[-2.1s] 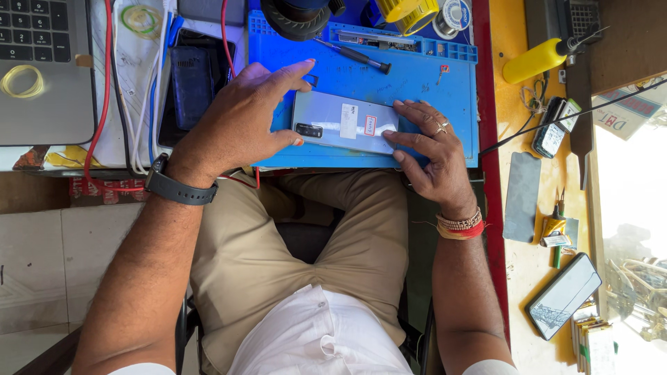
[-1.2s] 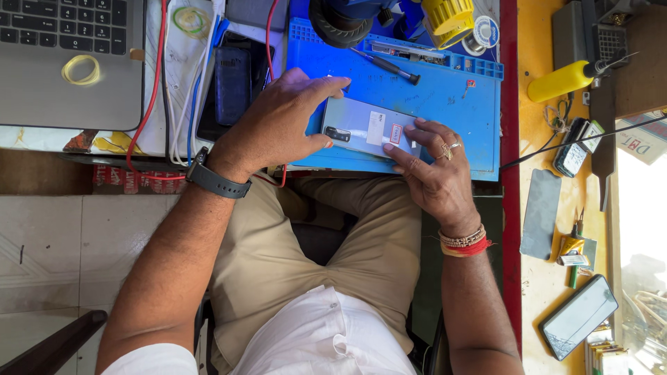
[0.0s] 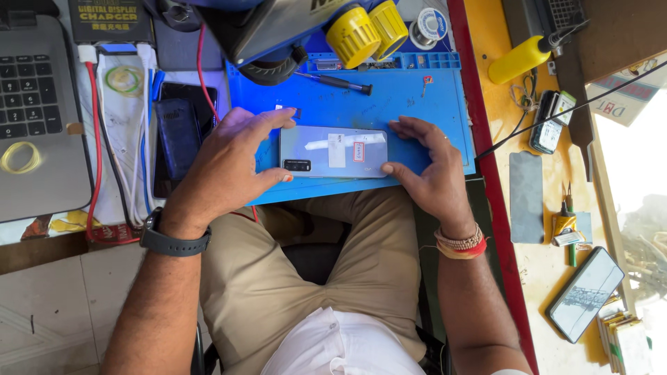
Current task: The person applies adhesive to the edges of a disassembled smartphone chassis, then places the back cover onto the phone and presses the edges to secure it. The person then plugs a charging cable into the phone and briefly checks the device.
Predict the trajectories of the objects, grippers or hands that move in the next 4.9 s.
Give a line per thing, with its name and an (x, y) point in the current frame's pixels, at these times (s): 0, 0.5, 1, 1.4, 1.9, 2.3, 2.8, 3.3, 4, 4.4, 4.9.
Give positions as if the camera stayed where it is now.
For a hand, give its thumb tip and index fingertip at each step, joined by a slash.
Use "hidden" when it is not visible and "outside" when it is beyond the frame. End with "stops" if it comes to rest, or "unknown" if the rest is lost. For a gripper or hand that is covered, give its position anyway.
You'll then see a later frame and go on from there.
light blue smartphone: (333, 152) (333, 152) (334, 153) (333, 151) (332, 152) (332, 150) (331, 152) (335, 154) (344, 164) (323, 238) (300, 269)
left hand: (288, 179)/(293, 111) (288, 180)/(293, 111) (287, 179)/(292, 112) (290, 177)/(295, 113) (291, 178)/(294, 113) (287, 158)/(290, 107) (292, 156)/(280, 108) (318, 167)/(313, 112) (323, 177)/(323, 140) (330, 250)/(331, 226) (306, 265)/(299, 240)
right hand: (379, 169)/(403, 118) (375, 161)/(384, 128) (377, 158)/(384, 126) (364, 177)/(367, 153) (358, 185)/(348, 171) (361, 175)/(340, 168) (371, 162)/(367, 136) (366, 170)/(384, 128) (376, 163)/(383, 142) (360, 213)/(354, 181) (322, 277)/(332, 254)

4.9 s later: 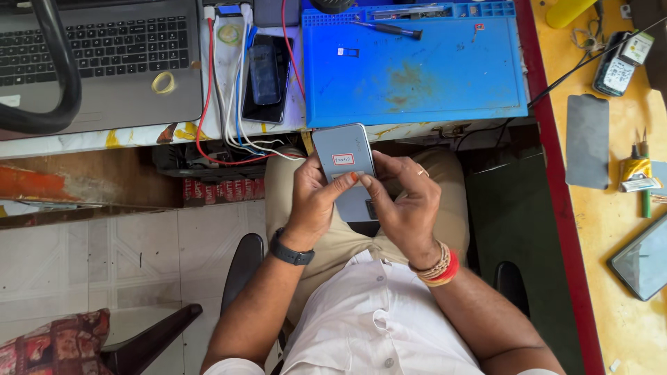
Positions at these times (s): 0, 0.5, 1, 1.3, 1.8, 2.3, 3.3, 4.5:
light blue smartphone: (348, 172) (352, 177) (354, 176) (356, 176) (374, 181) (376, 185) (405, 154) (388, 145)
left hand: (354, 173)/(350, 153) (360, 179)/(354, 159) (361, 179)/(357, 162) (364, 181)/(358, 164) (380, 186)/(372, 165) (382, 190)/(371, 168) (376, 186)/(378, 175) (393, 198)/(349, 132)
right hand: (365, 176)/(375, 155) (371, 175)/(376, 162) (369, 176)/(376, 162) (371, 176)/(377, 162) (388, 165)/(389, 145) (389, 163)/(390, 148) (442, 130)/(434, 126) (432, 130)/(418, 123)

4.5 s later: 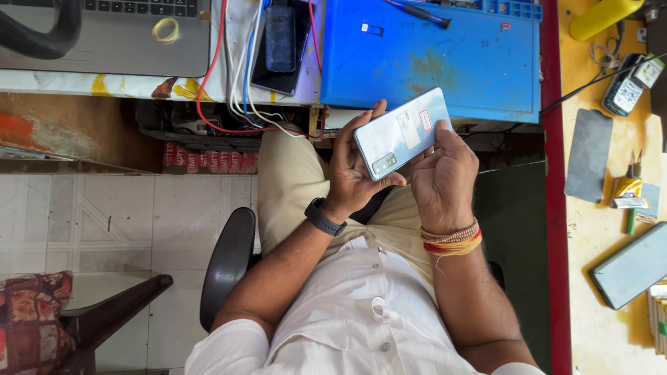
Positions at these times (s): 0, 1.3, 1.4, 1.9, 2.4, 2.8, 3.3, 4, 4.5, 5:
light blue smartphone: (402, 133) (399, 123) (400, 121) (390, 128) (388, 167) (391, 171) (395, 172) (408, 162) (412, 152) (409, 152)
left hand: (402, 187)/(367, 114) (396, 151)/(372, 95) (397, 137)/(383, 108) (377, 121)/(376, 116) (383, 151)/(384, 142) (386, 154)/(387, 144) (391, 156)/(390, 148) (397, 170)/(396, 163) (391, 183)/(396, 182) (388, 181)/(384, 181)
right hand: (448, 123)/(433, 115) (426, 128)/(415, 115) (425, 128)/(413, 114) (408, 141)/(397, 128) (408, 148)/(409, 125) (408, 143)/(408, 132) (413, 141)/(407, 131) (437, 127)/(430, 119) (441, 116)/(432, 115) (441, 120)/(431, 115)

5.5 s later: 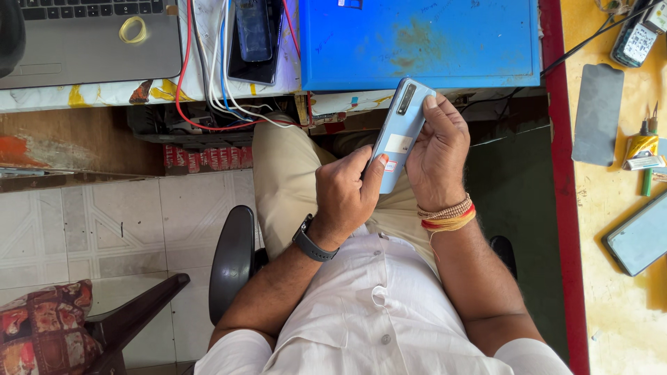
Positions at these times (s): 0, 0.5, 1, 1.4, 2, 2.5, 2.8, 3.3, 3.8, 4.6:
light blue smartphone: (400, 135) (402, 138) (397, 145) (382, 157) (376, 162) (376, 161) (369, 160) (352, 144) (350, 145) (367, 136)
left hand: (385, 155)/(377, 158) (384, 159)/(377, 159) (379, 165)/(375, 154) (367, 132)/(367, 119) (355, 139)/(357, 130) (356, 142)/(357, 133) (370, 159)/(368, 144) (347, 144)/(343, 131) (347, 144)/(343, 129) (348, 142)/(343, 145)
right hand: (434, 97)/(421, 92) (436, 99)/(423, 93) (436, 106)/(427, 98) (414, 122)/(409, 108) (399, 131)/(391, 117) (393, 128)/(390, 115) (394, 127)/(387, 110) (375, 176)/(377, 169) (381, 166)/(378, 171) (366, 142)/(367, 119)

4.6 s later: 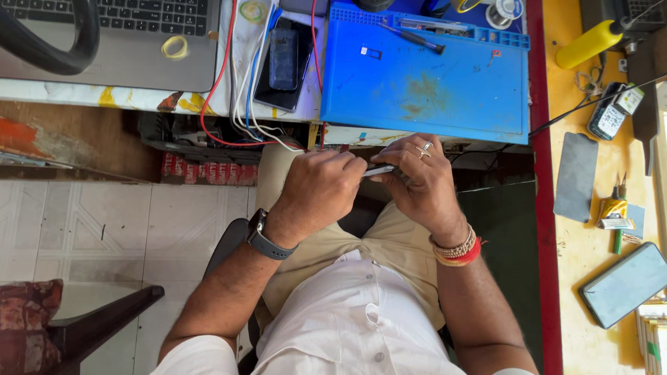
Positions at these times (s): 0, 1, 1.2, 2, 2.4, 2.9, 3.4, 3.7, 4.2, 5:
light blue smartphone: (375, 171) (378, 189) (387, 178) (384, 186) (380, 191) (383, 205) (349, 193) (354, 198) (343, 210) (256, 160)
left hand: (357, 174)/(352, 176) (315, 167)/(332, 157) (312, 168)/(342, 153) (385, 189)/(377, 181) (351, 200)/(350, 185) (363, 206)/(366, 198) (372, 208)/(371, 186) (359, 193)/(371, 165) (332, 221)/(353, 205) (275, 176)/(271, 166)
right hand: (373, 176)/(378, 156) (402, 175)/(417, 170) (414, 174)/(427, 164) (388, 184)/(385, 175) (396, 195)/(409, 184) (376, 213)/(399, 177) (361, 203)/(371, 193) (371, 207)/(375, 197) (361, 225)/(348, 217) (368, 45)/(375, 41)

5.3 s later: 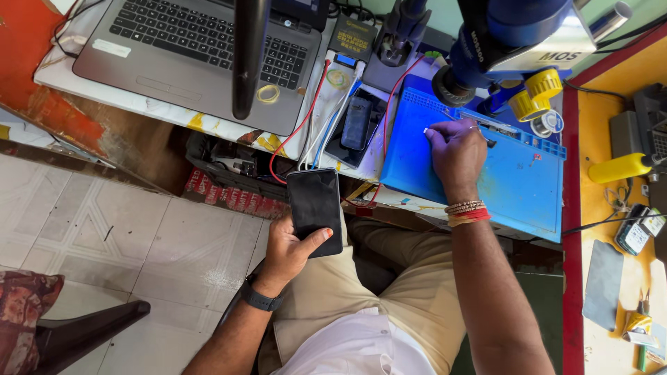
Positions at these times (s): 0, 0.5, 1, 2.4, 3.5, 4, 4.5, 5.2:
light blue smartphone: (315, 213) (314, 205) (318, 211) (335, 220) (337, 220) (341, 225) (342, 224) (346, 230)
small SIM card tray: (430, 133) (401, 184) (361, 254) (369, 261) (369, 260) (369, 266) (367, 265) hidden
left hand: (328, 231)/(325, 222) (330, 225)/(328, 203) (330, 237)/(332, 212) (348, 246)/(346, 228) (350, 246)/(348, 231) (351, 249)/(349, 230) (352, 249)/(351, 231) (355, 254)/(353, 236)
right hand: (427, 131)/(434, 127) (432, 133)/(438, 132) (368, 255)/(368, 253) (370, 261)/(372, 257) (372, 262)/(372, 260) (373, 264)/(373, 264) (370, 266)/(369, 264) (371, 270)/(372, 269)

